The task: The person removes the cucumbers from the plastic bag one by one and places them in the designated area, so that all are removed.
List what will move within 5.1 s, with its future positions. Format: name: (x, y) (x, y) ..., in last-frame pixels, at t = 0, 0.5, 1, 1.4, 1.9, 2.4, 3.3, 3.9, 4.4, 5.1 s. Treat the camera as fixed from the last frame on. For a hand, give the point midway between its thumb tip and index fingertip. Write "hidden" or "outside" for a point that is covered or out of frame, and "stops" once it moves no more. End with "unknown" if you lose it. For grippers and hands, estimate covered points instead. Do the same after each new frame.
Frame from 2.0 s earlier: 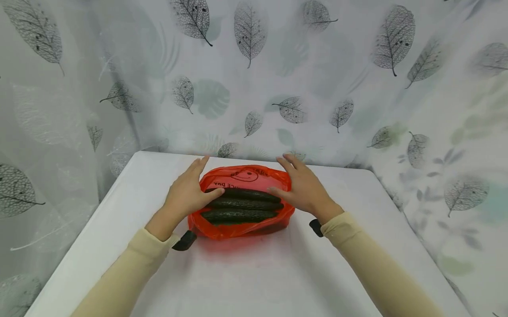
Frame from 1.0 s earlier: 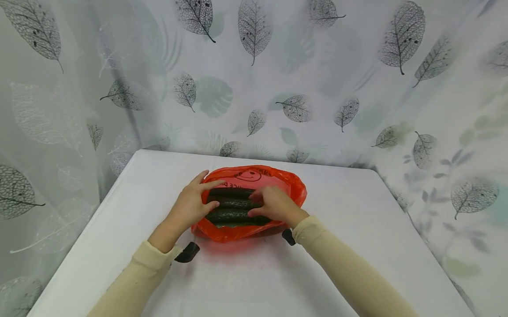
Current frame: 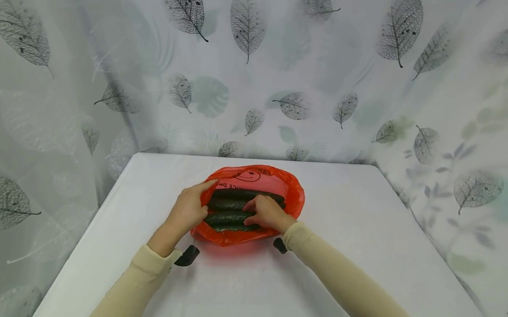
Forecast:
green cucumber: (239, 218) (239, 220) (239, 220) (239, 220) (244, 206) (264, 173) (318, 130) (330, 168) (343, 192) (344, 206)
right hand: (245, 217) (245, 219) (245, 219) (247, 218) (256, 205) (272, 183) (314, 141) (336, 172) (349, 195) (346, 208)

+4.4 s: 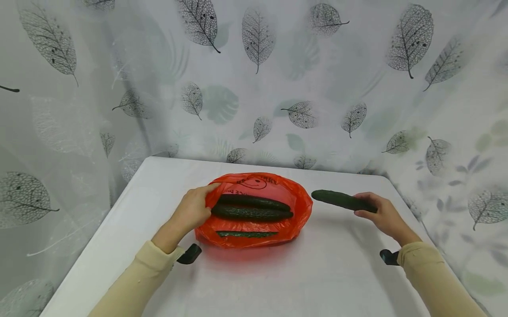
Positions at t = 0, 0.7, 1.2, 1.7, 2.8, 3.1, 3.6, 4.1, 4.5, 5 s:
green cucumber: (349, 202) (350, 217) (353, 215) stops
right hand: (356, 206) (353, 219) (354, 216) (354, 210) (267, 186) (262, 184) (249, 219) (246, 233) stops

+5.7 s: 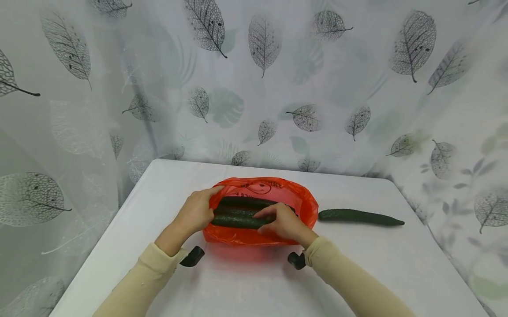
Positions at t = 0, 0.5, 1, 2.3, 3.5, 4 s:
green cucumber: (250, 222) (258, 210) (281, 178) (338, 173) (361, 229) (362, 230)
right hand: (258, 224) (268, 212) (288, 187) (342, 179) (367, 231) (365, 231)

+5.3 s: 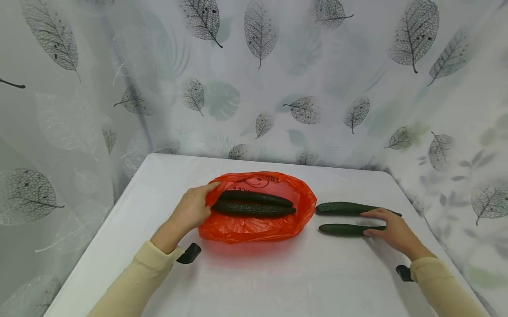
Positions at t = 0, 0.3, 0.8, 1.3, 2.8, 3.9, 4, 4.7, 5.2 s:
right hand: (365, 224) (353, 221) (320, 202) (275, 196) (248, 206) (246, 216) (246, 216) (254, 215) (255, 207)

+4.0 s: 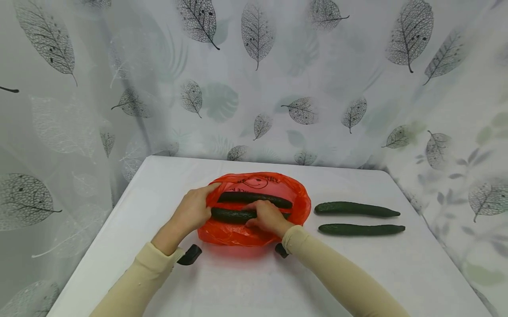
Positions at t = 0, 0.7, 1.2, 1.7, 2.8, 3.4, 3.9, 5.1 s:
green cucumber: (248, 216) (250, 215) (253, 205) (261, 183) (312, 149) (318, 189) (342, 215) (365, 240)
right hand: (246, 217) (254, 216) (255, 208) (262, 194) (300, 168) (319, 196) (338, 217) (365, 243)

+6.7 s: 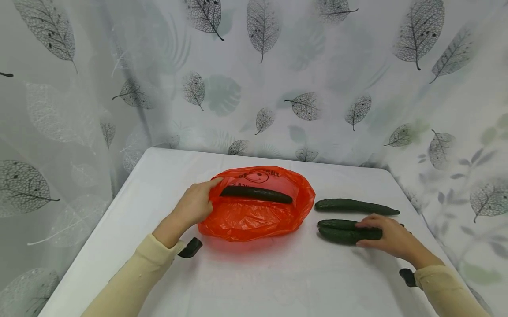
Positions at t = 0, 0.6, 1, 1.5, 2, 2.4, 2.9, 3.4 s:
right hand: (358, 235) (311, 210) (275, 195) (270, 151) (254, 176) (249, 183) (250, 187) (251, 188)

